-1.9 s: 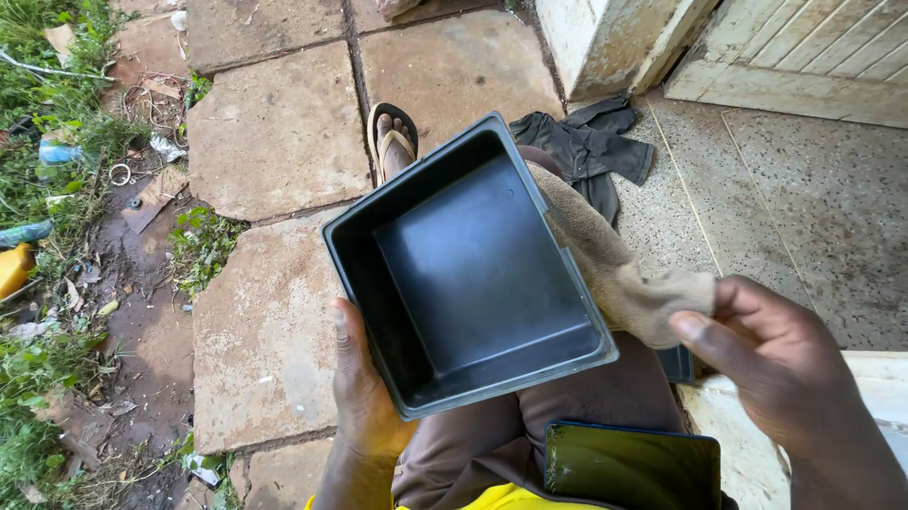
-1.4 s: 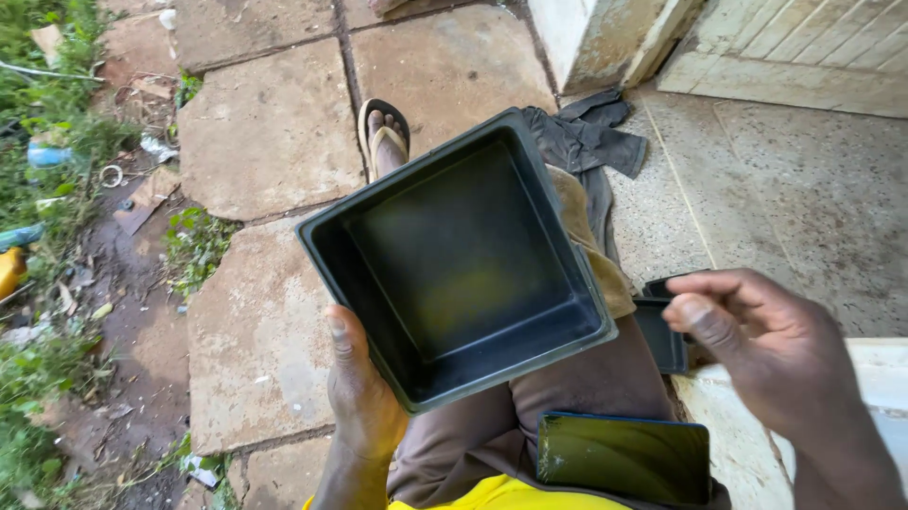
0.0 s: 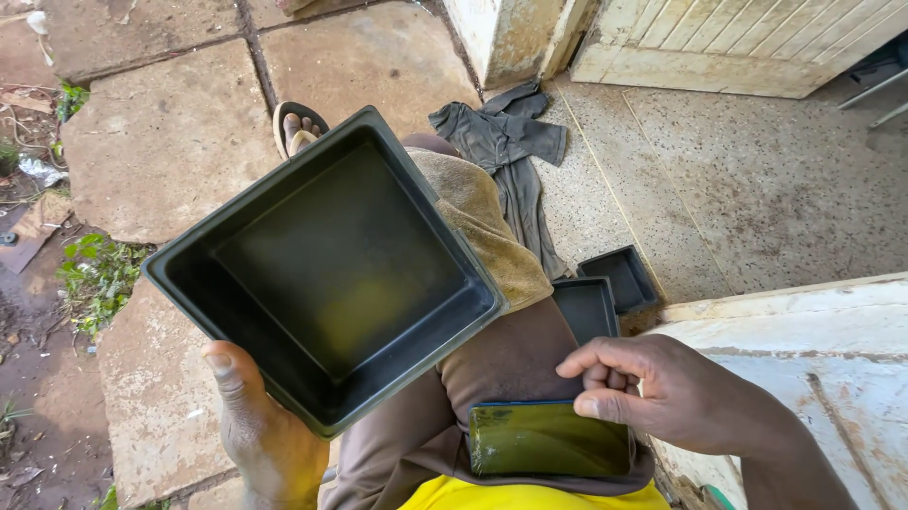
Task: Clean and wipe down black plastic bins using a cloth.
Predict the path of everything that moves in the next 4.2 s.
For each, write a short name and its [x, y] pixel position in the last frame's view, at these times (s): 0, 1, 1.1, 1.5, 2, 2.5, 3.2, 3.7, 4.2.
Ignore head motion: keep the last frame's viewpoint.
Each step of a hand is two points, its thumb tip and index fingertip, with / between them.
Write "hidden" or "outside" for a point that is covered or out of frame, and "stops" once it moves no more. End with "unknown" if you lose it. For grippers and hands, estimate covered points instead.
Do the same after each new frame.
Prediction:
black square plastic bin: [326, 269] [269, 266] [261, 272] [324, 264] [509, 171] [514, 193] [460, 218] [449, 224] [423, 259]
beige cleaning cloth: [482, 227] [482, 227] [482, 227] [482, 227] [482, 227] [351, 300] [178, 384] [254, 352] [333, 325]
cracked black smartphone: [550, 439] [480, 263] [478, 266] [406, 297] stops
left hand: [210, 355]/[259, 290] [147, 376]/[189, 281] [144, 378]/[184, 282] [168, 379]/[234, 293] [333, 314]/[343, 317] [353, 305]/[360, 305] [305, 352]/[316, 332] [366, 341]/[364, 331] [394, 311]/[387, 285]
right hand: [572, 404]/[565, 380] [534, 285]/[529, 277] [536, 283]/[528, 277] [622, 305]/[560, 268] [599, 244]/[567, 142] [628, 227]/[588, 159] [540, 319]/[587, 222] [499, 338]/[581, 232] [467, 368]/[541, 261]

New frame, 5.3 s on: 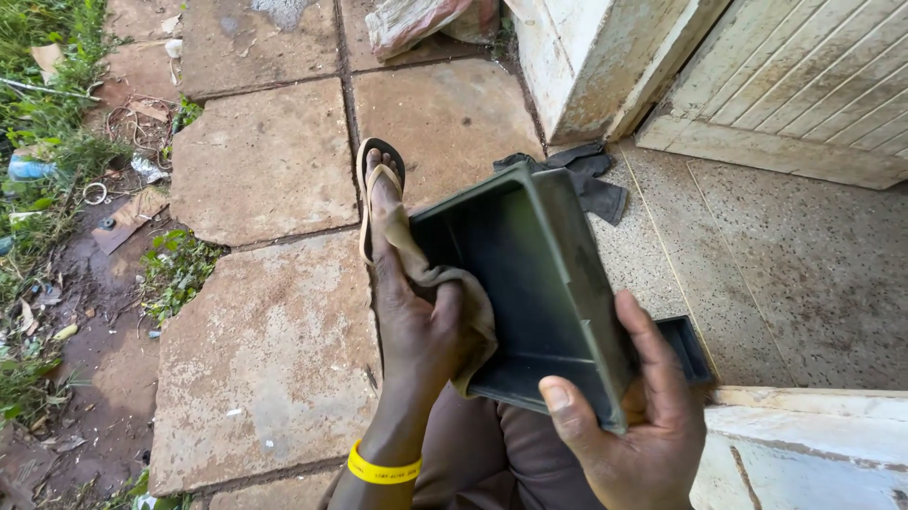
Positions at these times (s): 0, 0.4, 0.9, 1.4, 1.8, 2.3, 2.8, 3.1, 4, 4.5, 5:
black square plastic bin: [522, 295] [534, 304] [530, 297] [510, 300] [512, 297] [515, 286] [486, 316] [507, 292] [484, 303] [489, 311] [505, 271]
beige cleaning cloth: [451, 297] [444, 295] [427, 338] [442, 330] [439, 334] [432, 356] [434, 336] [453, 339] [423, 320] [421, 334] [426, 347]
left hand: [441, 263]/[400, 213] [426, 247]/[416, 214] [424, 305]/[431, 285] [476, 333]/[453, 296] [435, 303]/[446, 302] [457, 368]/[459, 329] [486, 321]/[475, 293] [484, 331]/[475, 293] [460, 315]/[327, 255] [435, 297]/[336, 232] [433, 315]/[373, 254]
right hand: [555, 386]/[621, 304] [564, 397]/[632, 319] [575, 388]/[642, 310] [548, 400]/[622, 314] [556, 389]/[634, 311] [575, 379]/[646, 302] [529, 421]/[607, 345] [564, 381]/[634, 313] [525, 401]/[598, 330] [537, 402]/[600, 333] [582, 347]/[628, 285]

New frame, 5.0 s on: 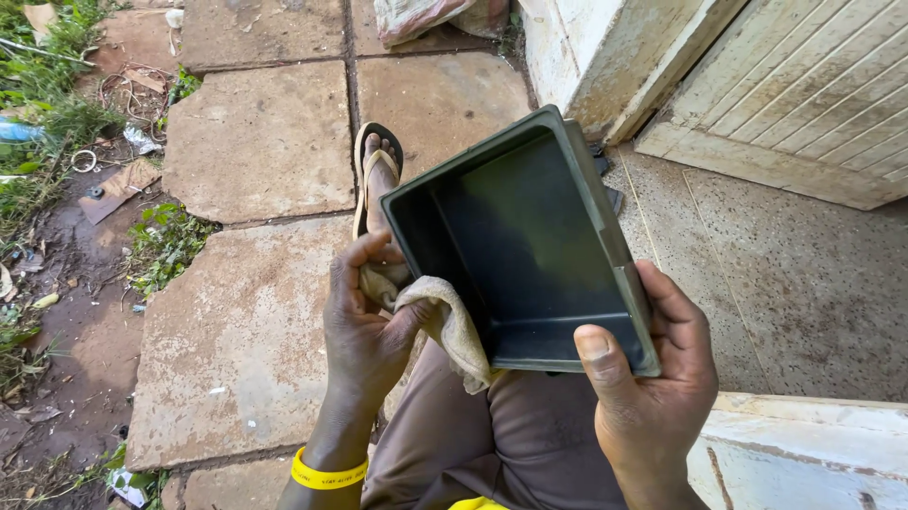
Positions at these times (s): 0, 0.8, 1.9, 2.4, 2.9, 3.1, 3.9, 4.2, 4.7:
black square plastic bin: [518, 252] [528, 295] [540, 307] [525, 325] [519, 304] [536, 301] [539, 300] [539, 310] [527, 311]
beige cleaning cloth: [443, 319] [472, 306] [469, 304] [450, 307] [460, 299] [473, 296] [474, 322] [466, 330] [451, 313]
left hand: [439, 294]/[382, 228] [467, 277]/[389, 206] [446, 248]/[426, 222] [447, 249]/[433, 236] [447, 245]/[412, 207] [460, 244]/[422, 212] [453, 268]/[401, 197] [438, 283]/[398, 193] [453, 263]/[417, 250]
right hand: [592, 332]/[640, 274] [549, 397]/[628, 312] [548, 397]/[634, 329] [534, 415]/[624, 344] [525, 398]/[610, 318] [537, 384]/[616, 304] [569, 353]/[627, 286] [572, 362]/[630, 298] [564, 365]/[619, 294]

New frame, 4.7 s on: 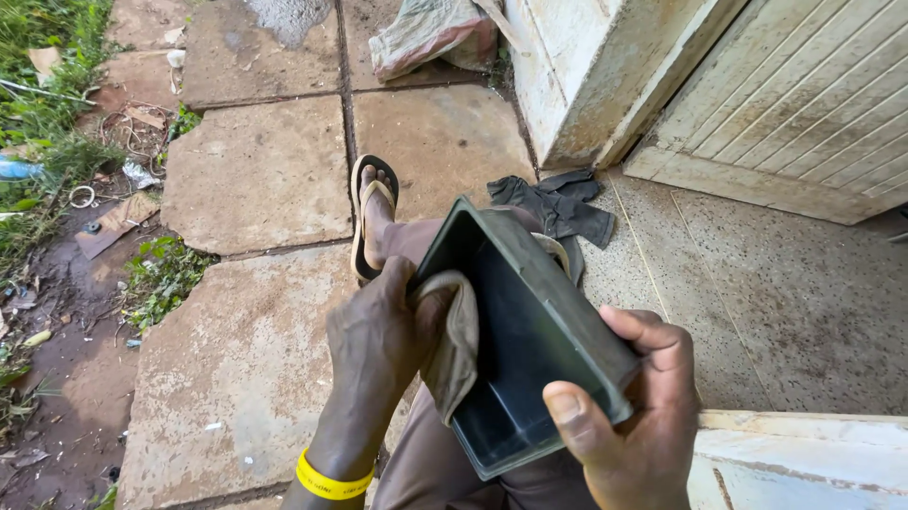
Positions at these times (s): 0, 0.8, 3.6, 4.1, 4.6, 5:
black square plastic bin: [525, 337] [560, 320] hidden hidden [330, 345] [373, 322]
beige cleaning cloth: [451, 340] [439, 341] [599, 273] stops
cracked black smartphone: hidden hidden [553, 282] [595, 368] [588, 361] [580, 393]
left hand: [453, 291]/[418, 279] [411, 308]/[349, 301] unknown
right hand: [561, 390]/[613, 319] [669, 376]/[677, 318] [539, 350]/[606, 274] [584, 431]/[636, 351] [582, 409]/[620, 324] [601, 438]/[579, 345]

